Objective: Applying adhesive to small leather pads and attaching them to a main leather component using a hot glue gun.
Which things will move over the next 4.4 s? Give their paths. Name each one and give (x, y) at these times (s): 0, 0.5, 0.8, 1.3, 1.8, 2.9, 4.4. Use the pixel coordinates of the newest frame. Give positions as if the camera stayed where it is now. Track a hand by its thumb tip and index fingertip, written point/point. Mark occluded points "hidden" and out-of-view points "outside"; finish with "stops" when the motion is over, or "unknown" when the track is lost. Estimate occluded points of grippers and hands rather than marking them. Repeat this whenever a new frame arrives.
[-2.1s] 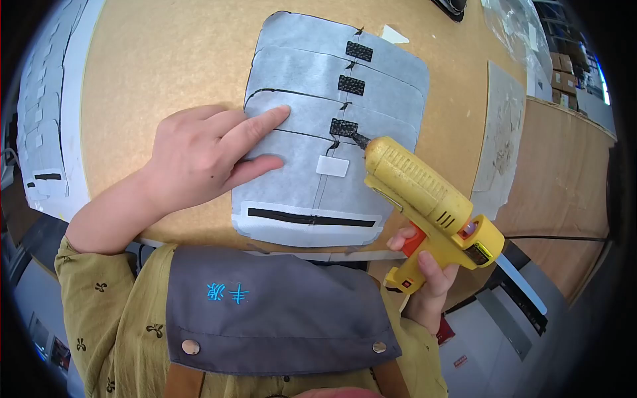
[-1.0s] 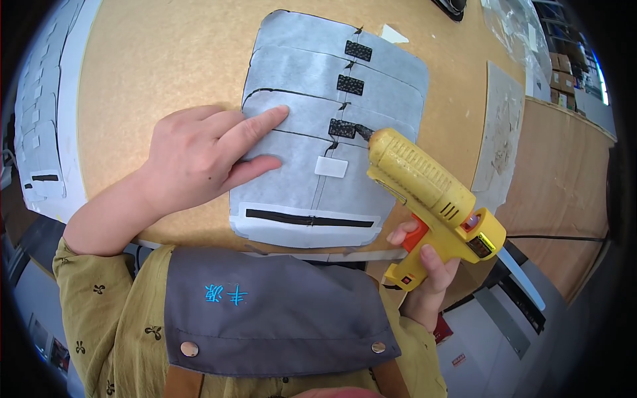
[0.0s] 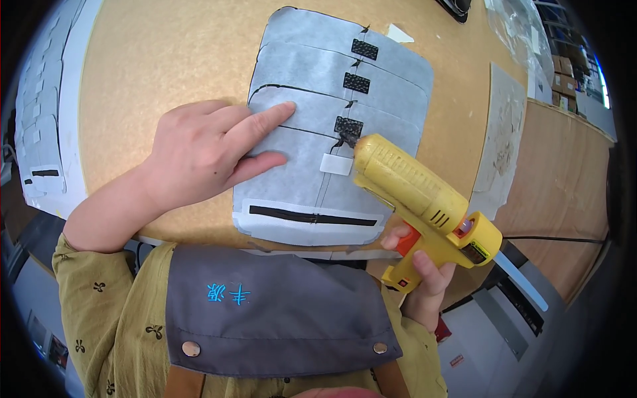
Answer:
yellow hot glue gun: (421, 202) (426, 204) (432, 201) (482, 199) (484, 180) (486, 194) (486, 194)
small white rectangular pad: hidden hidden hidden hidden (214, 148) (339, 164) (335, 127)
left hand: (272, 159)/(294, 106) (274, 157)/(291, 111) (261, 156)/(283, 106) (263, 148)/(275, 112) (231, 143)/(244, 106) (301, 159)/(309, 150) (288, 139)/(329, 128)
right hand: (410, 257)/(412, 208) (420, 254)/(413, 220) (436, 244)/(416, 214) (482, 213)/(478, 196) (488, 194)/(477, 183) (347, 166)/(352, 166) (315, 184)/(339, 134)

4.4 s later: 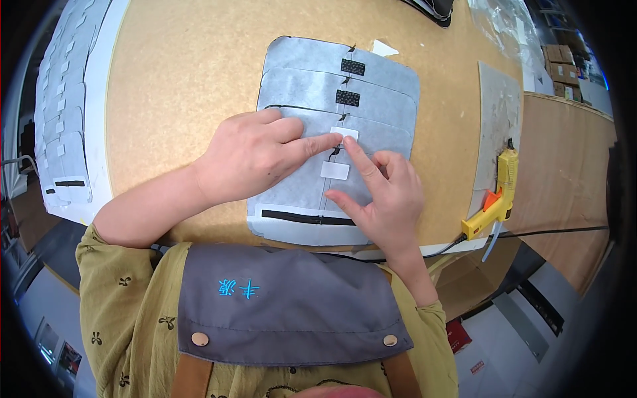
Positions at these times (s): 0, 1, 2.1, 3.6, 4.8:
yellow hot glue gun: (503, 192) (503, 192) (503, 192) (594, 248) (437, 161)
left hand: (299, 150)/(338, 136) (295, 157)/(333, 143) (310, 143)/(332, 122) (316, 272)/(323, 240) (273, 131)/(288, 90)
right hand: (329, 194)/(349, 142) (334, 183)/(345, 144) (347, 165)/(358, 133) (578, 269)/(597, 230) (437, 214)/(430, 168)

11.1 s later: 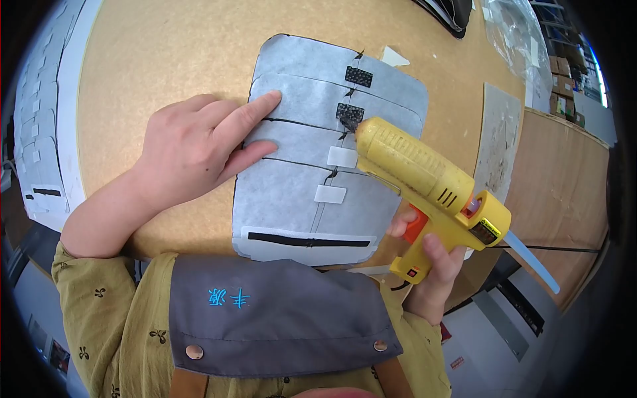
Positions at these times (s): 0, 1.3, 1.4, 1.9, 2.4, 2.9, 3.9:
yellow hot glue gun: (429, 189) (441, 188) (444, 187) (465, 199) (485, 195) (480, 209) (480, 209)
small white rectangular pad: hidden hidden hidden hidden (189, 185) (235, 224) (298, 212)
right hand: (425, 239)/(421, 196) (435, 230)/(422, 200) (437, 229)/(423, 200) (463, 224)/(448, 198) (488, 199)/(480, 180) (472, 216)/(469, 214) (307, 219)/(312, 218)

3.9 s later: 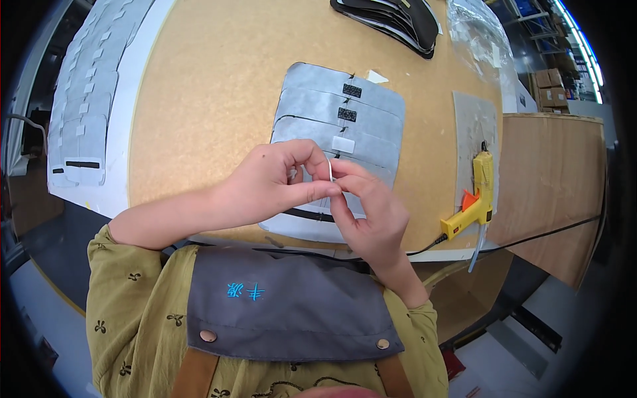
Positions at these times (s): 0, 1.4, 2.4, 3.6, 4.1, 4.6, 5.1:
yellow hot glue gun: (480, 197) (480, 197) (480, 197) (480, 197) (479, 193) (524, 232) (441, 146)
small white rectangular pad: (329, 170) (347, 111) stops
left hand: (329, 190)/(318, 184) (323, 126)/(336, 111) (315, 130)/(345, 116) (322, 121)/(329, 97) (318, 116)/(327, 97) (314, 117)/(327, 99) (301, 99)/(310, 81)
right hand: (334, 190)/(340, 180) (354, 119)/(364, 131) (347, 152)/(352, 123) (477, 213)/(478, 222) (463, 203)/(465, 205) (492, 235)/(502, 219) (436, 195)/(426, 156)

